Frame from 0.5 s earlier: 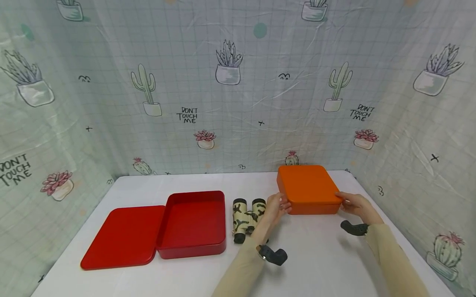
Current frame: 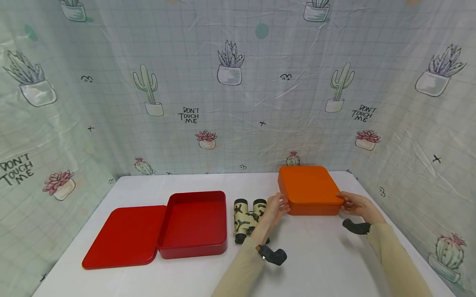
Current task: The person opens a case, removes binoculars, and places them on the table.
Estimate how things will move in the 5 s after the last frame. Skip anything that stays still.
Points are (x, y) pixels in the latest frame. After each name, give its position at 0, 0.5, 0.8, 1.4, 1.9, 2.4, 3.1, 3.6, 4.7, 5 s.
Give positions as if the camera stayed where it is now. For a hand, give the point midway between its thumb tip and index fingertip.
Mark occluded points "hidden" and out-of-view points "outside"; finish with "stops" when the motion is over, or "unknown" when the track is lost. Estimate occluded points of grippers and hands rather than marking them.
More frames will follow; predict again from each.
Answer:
orange square lid: (311, 185) (311, 185) (312, 184) (312, 183) (312, 182) (311, 182) (310, 184) (304, 184) (285, 179) (279, 179)
left hand: (282, 195) (281, 195) (280, 195) (279, 191) (278, 190) (277, 191) (274, 192) (268, 191) (247, 183) (240, 182)
right hand: (336, 197) (338, 196) (339, 195) (345, 190) (344, 191) (343, 191) (342, 195) (334, 194) (316, 192) (309, 190)

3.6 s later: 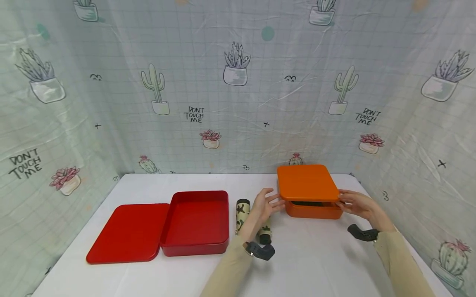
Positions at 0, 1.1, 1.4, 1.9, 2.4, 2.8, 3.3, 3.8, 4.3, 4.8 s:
orange square lid: (307, 183) (288, 178) (282, 178) (268, 177) (259, 178) (257, 179) (255, 181) (255, 182) stops
left hand: (271, 190) (250, 182) (243, 180) (230, 180) (221, 180) (220, 180) (219, 180) (224, 178) stops
right hand: (336, 194) (318, 191) (311, 189) (298, 187) (286, 188) (283, 187) (278, 188) unknown

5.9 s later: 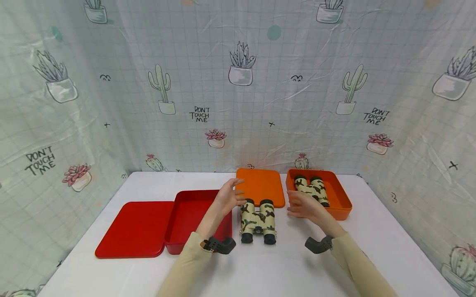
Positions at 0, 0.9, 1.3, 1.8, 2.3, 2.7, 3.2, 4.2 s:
left hand: (240, 180) (283, 192) (298, 202) (303, 215) (302, 214) (300, 212) (300, 215) (300, 216)
right hand: (289, 193) (323, 197) (333, 196) (331, 191) (314, 190) (307, 190) stops

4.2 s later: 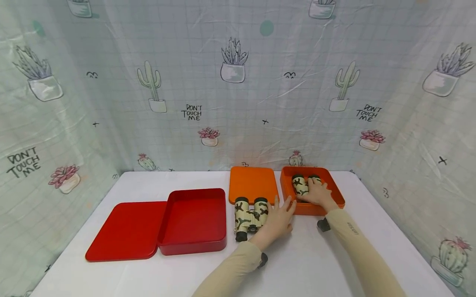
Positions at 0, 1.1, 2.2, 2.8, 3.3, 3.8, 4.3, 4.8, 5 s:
camouflage binoculars: (309, 187) (311, 185) (316, 180) (324, 186) (330, 199) (331, 214) (330, 223) (328, 231) (326, 232)
right hand: (302, 188) (304, 185) (308, 180) (315, 187) (322, 199) (323, 214) (322, 225) (319, 232) (318, 232)

